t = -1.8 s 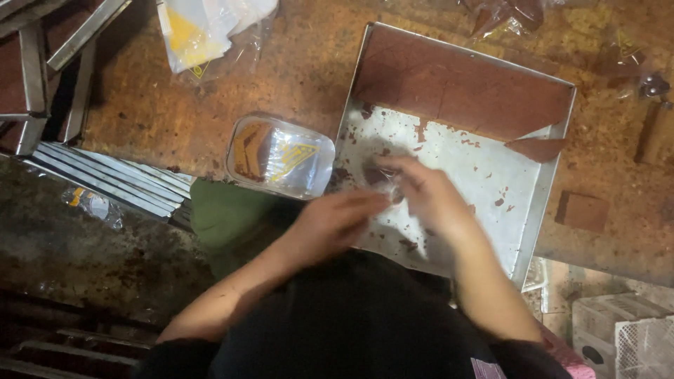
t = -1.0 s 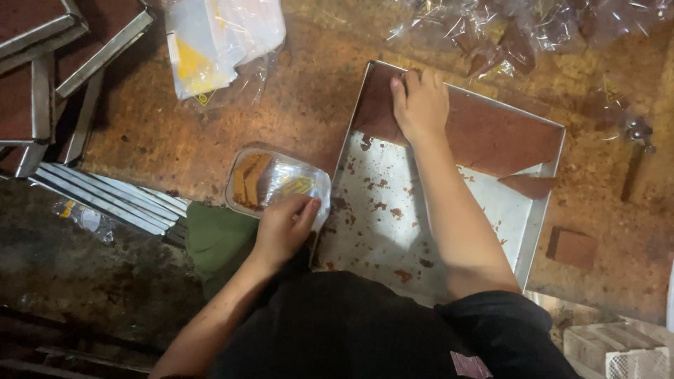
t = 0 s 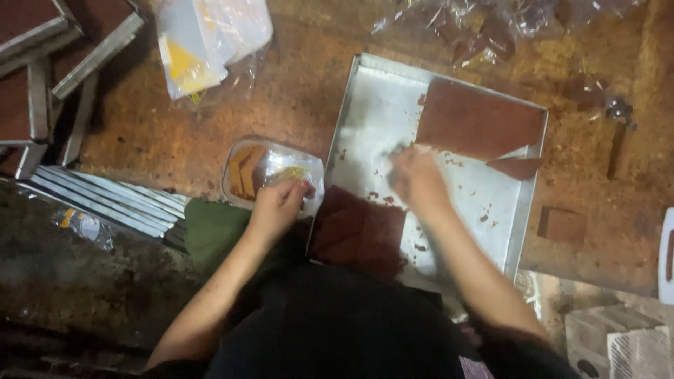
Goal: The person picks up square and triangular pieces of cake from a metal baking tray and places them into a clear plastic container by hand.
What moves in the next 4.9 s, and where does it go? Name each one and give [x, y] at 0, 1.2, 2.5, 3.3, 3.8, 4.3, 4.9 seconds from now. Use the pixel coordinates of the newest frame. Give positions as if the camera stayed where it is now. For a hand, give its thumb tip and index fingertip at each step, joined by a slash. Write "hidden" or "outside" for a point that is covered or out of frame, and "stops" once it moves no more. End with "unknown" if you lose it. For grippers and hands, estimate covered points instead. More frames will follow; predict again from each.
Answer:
square brown cake piece: [437, 130] [358, 220] hidden hidden hidden hidden hidden
clear wrapper with yellow label: [294, 176] [331, 184] hidden hidden hidden hidden hidden
clear wrapper with yellow label: hidden hidden hidden hidden [295, 178] [303, 184] [332, 197]
left hand: [308, 181]/[312, 192] [340, 224]/[356, 195] [320, 219]/[330, 183] [310, 197]/[295, 185] [314, 195]/[305, 187] [317, 206]/[327, 182] [313, 205]/[311, 198]
right hand: [388, 182]/[387, 164] [362, 235]/[352, 209] [352, 237]/[332, 209] [344, 211]/[348, 195] [373, 220]/[376, 203] [376, 221]/[373, 205] [370, 201]/[355, 199]

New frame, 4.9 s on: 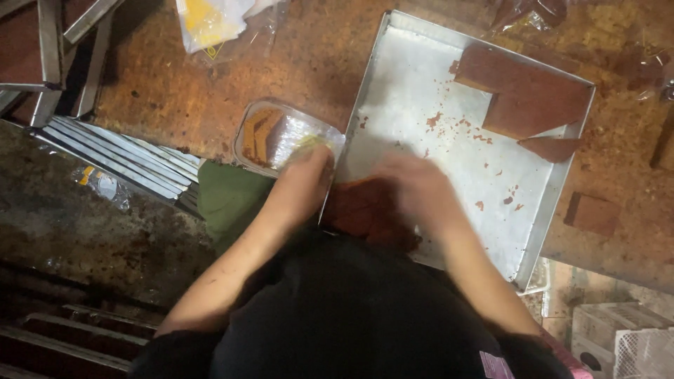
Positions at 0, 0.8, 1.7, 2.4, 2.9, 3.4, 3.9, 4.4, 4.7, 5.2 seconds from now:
square brown cake piece: [395, 180] [382, 174] hidden hidden hidden hidden hidden hidden hidden hidden
square brown cake piece: hidden hidden [442, 138] [435, 36] hidden hidden hidden hidden hidden hidden
brown cake piece: hidden hidden [415, 159] [415, 159] [366, 168] outside hidden hidden hidden hidden
brown cake piece: hidden hidden hidden hidden hidden hidden [385, 156] [371, 179] [395, 179] hidden
clear wrapper with yellow label: [351, 164] [390, 185] hidden hidden hidden hidden hidden hidden hidden hidden
clear wrapper with yellow label: hidden [308, 150] [307, 145] [434, 48] hidden hidden hidden hidden hidden hidden
clear wrapper with yellow label: hidden hidden hidden [303, 146] [306, 141] [485, 31] hidden hidden hidden hidden
clear wrapper with yellow label: hidden hidden hidden hidden hidden [304, 143] [309, 149] [336, 133] [391, 182] hidden
stack of yellow-printed plastic wrappers: [207, 21] [207, 21] [207, 21] [207, 21] [207, 21] [207, 21] [207, 21] [207, 21] [207, 21] outside
left hand: [330, 173]/[328, 166] [388, 232]/[404, 222] [327, 173]/[340, 147] [325, 175]/[325, 153] [327, 172]/[336, 151] [327, 182]/[334, 170] [319, 176]/[325, 161] [348, 186]/[368, 153] [368, 198]/[385, 189] [232, 44]/[216, 23]
right hand: [391, 171]/[375, 168] [399, 197]/[380, 159] [451, 148]/[468, 134] [460, 151]/[471, 109] [388, 180]/[384, 155] [453, 144]/[479, 103] [378, 173]/[379, 161] [377, 197]/[370, 175] [400, 169]/[384, 166] [440, 207]/[447, 178]

